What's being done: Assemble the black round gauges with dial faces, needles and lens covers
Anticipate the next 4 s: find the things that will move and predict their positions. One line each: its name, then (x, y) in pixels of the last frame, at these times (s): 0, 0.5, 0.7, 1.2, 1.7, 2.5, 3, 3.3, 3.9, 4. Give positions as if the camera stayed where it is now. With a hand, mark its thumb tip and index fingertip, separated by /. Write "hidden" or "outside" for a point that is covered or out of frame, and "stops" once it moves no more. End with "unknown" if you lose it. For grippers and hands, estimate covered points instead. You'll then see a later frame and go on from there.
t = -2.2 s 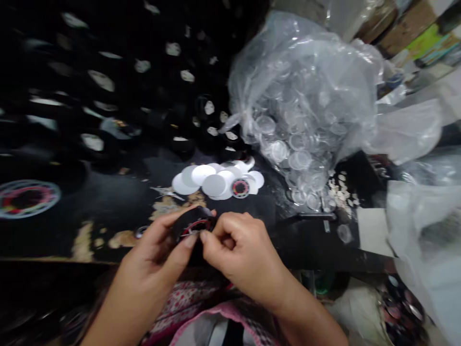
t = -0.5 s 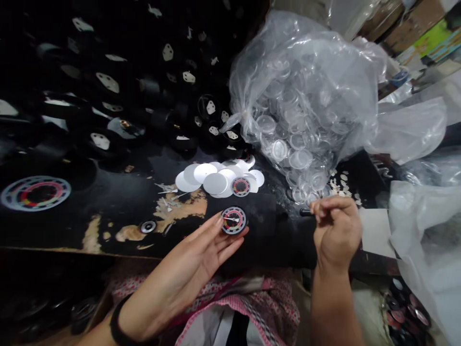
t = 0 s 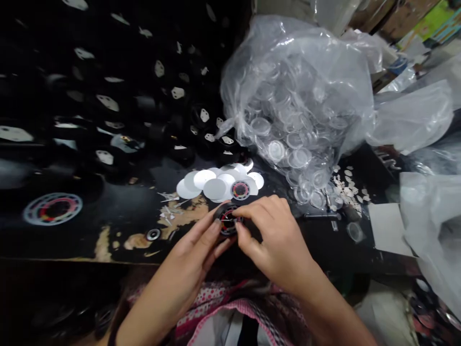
black round gauge with dial: (228, 219) (215, 216) (218, 216) (212, 223) (199, 213) (210, 211) (218, 230) (216, 235) hidden hidden
clear round lens cover: hidden hidden hidden (290, 147) (238, 205) (207, 208) (218, 235) (216, 240) hidden hidden
left hand: (226, 214)/(231, 204) (217, 217)/(217, 206) (213, 215)/(214, 202) (215, 214)/(218, 206) (201, 204)/(207, 200) (197, 213)/(209, 202) (223, 230)/(226, 207) (223, 237)/(227, 215) unknown
right hand: (246, 223)/(240, 221) (224, 217)/(224, 222) (240, 189)/(238, 189) (284, 151)/(286, 140) (241, 191)/(234, 192) (220, 214)/(216, 207) (225, 199)/(226, 216) (224, 201)/(227, 226) (235, 222)/(237, 199) (241, 217)/(241, 197)

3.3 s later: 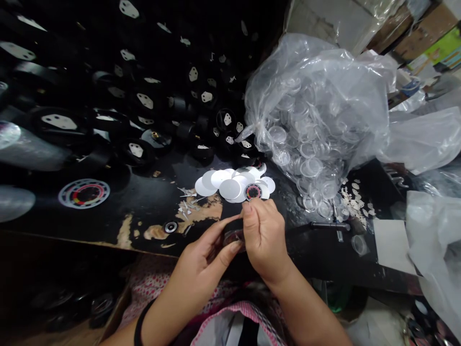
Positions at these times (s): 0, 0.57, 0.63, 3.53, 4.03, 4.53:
black round gauge housing: hidden hidden hidden hidden (215, 222) (227, 217)
red and black dial face: (253, 191) (253, 191) (253, 191) (260, 193) (248, 201) (230, 220)
right hand: (247, 203)/(246, 227) (247, 224)/(251, 202) (253, 220)/(254, 200) (265, 196)/(265, 183) (254, 197)/(251, 196) (232, 210)/(236, 214)

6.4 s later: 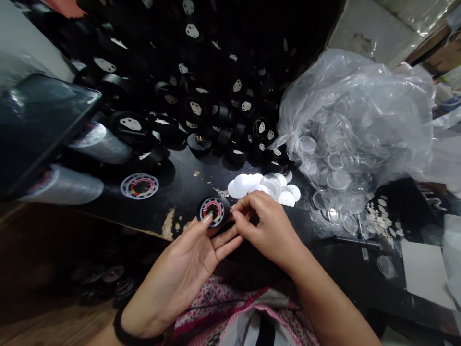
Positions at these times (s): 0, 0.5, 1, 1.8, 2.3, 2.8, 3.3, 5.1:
black round gauge housing: (214, 212) (230, 220) (249, 219) (249, 226) (251, 232) (248, 235) (244, 220) (271, 232)
red and black dial face: (212, 212) (230, 221) (250, 222) (253, 230) (250, 227) (247, 224) (244, 222) (271, 232)
small white gauge needle: (232, 211) (254, 219) (252, 224) hidden hidden hidden (246, 223) (270, 230)
left hand: (209, 214)/(217, 209) (228, 218)/(233, 208) (253, 222)/(252, 208) (252, 231)/(250, 219) (252, 237)/(252, 221) (249, 241)/(251, 221) (248, 221)/(248, 208) (268, 227)/(273, 225)
right hand: (233, 209)/(234, 213) (256, 221)/(258, 228) (261, 225)/(259, 233) (261, 232)/(260, 244) (262, 238)/(263, 250) (261, 238)/(260, 253) (395, 237)/(372, 249) unknown

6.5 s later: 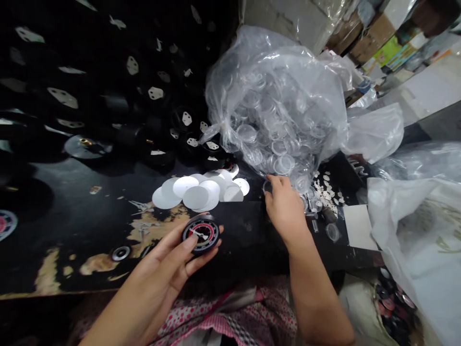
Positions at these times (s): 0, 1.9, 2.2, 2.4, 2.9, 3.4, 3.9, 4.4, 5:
black round gauge housing: hidden (71, 169) (134, 225) (152, 246) (124, 241) (137, 239) (146, 224) (173, 232) (178, 240)
red and black dial face: hidden hidden hidden hidden (197, 194) (201, 199) (182, 228) (178, 235) (181, 243)
left hand: (197, 228)/(203, 214) (110, 172)/(100, 155) (107, 215)/(140, 197) (134, 234)/(151, 212) (98, 234)/(129, 218) (110, 231)/(156, 217) (118, 215)/(161, 200) (162, 232)/(174, 211) (173, 241)/(182, 220)

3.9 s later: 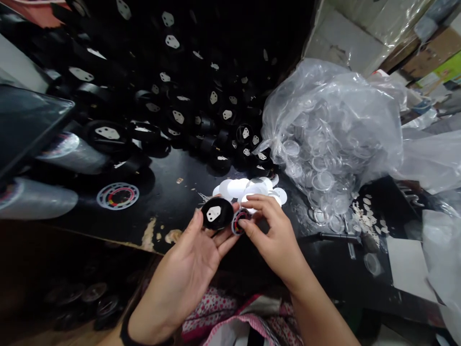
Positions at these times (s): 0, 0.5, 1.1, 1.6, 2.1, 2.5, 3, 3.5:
black round gauge housing: (217, 213) (236, 224) (237, 231) (234, 237) (200, 249) (169, 231) (193, 216) (231, 221)
red and black dial face: (241, 222) (239, 227) (239, 234) (235, 241) (200, 253) (169, 232) (192, 217) (233, 224)
left hand: (204, 202)/(227, 197) (230, 221)/(234, 207) (234, 231)/(238, 216) (239, 238)/(241, 223) (199, 249)/(201, 231) (172, 227)/(179, 219) (193, 213)/(199, 197) (235, 224)/(233, 210)
right hand: (241, 222)/(237, 208) (245, 216)/(245, 217) (242, 222)/(250, 226) (240, 230)/(247, 230) (216, 240)/(206, 231) (213, 213)/(215, 215) (230, 222)/(233, 231) (242, 226)/(240, 233)

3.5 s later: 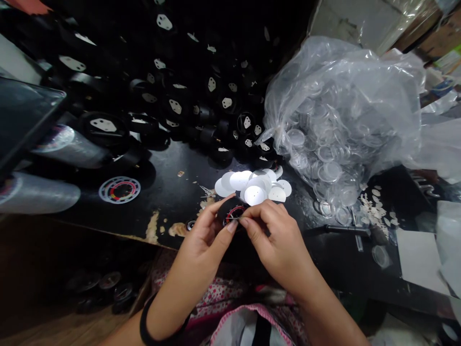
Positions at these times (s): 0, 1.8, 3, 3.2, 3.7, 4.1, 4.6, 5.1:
black round gauge housing: (233, 213) (230, 217) (268, 229) (267, 229) (269, 229) (270, 221) (263, 220) (258, 222)
thin black hand tool: (347, 230) hidden (284, 230) (286, 231) (290, 233) (354, 233) (361, 234) (361, 234)
red and black dial face: (234, 216) (230, 219) (268, 229) (267, 229) (269, 229) (270, 221) (265, 222) (258, 224)
small white gauge needle: (235, 219) (233, 220) (268, 228) (268, 228) (269, 229) (269, 221) (263, 221) (256, 221)
left hand: (236, 217)/(234, 202) (233, 219)/(232, 208) (269, 224)/(273, 225) (270, 226)/(272, 224) (265, 226)/(272, 225) (263, 215)/(271, 215) (268, 216)/(264, 207) (263, 217)/(258, 206)
right hand: (244, 218)/(241, 225) (318, 220)/(315, 236) (280, 242)/(281, 261) (290, 231)/(283, 246) (316, 223)/(305, 230) (372, 230)/(362, 223) (270, 220)/(268, 225) (307, 157)/(303, 156)

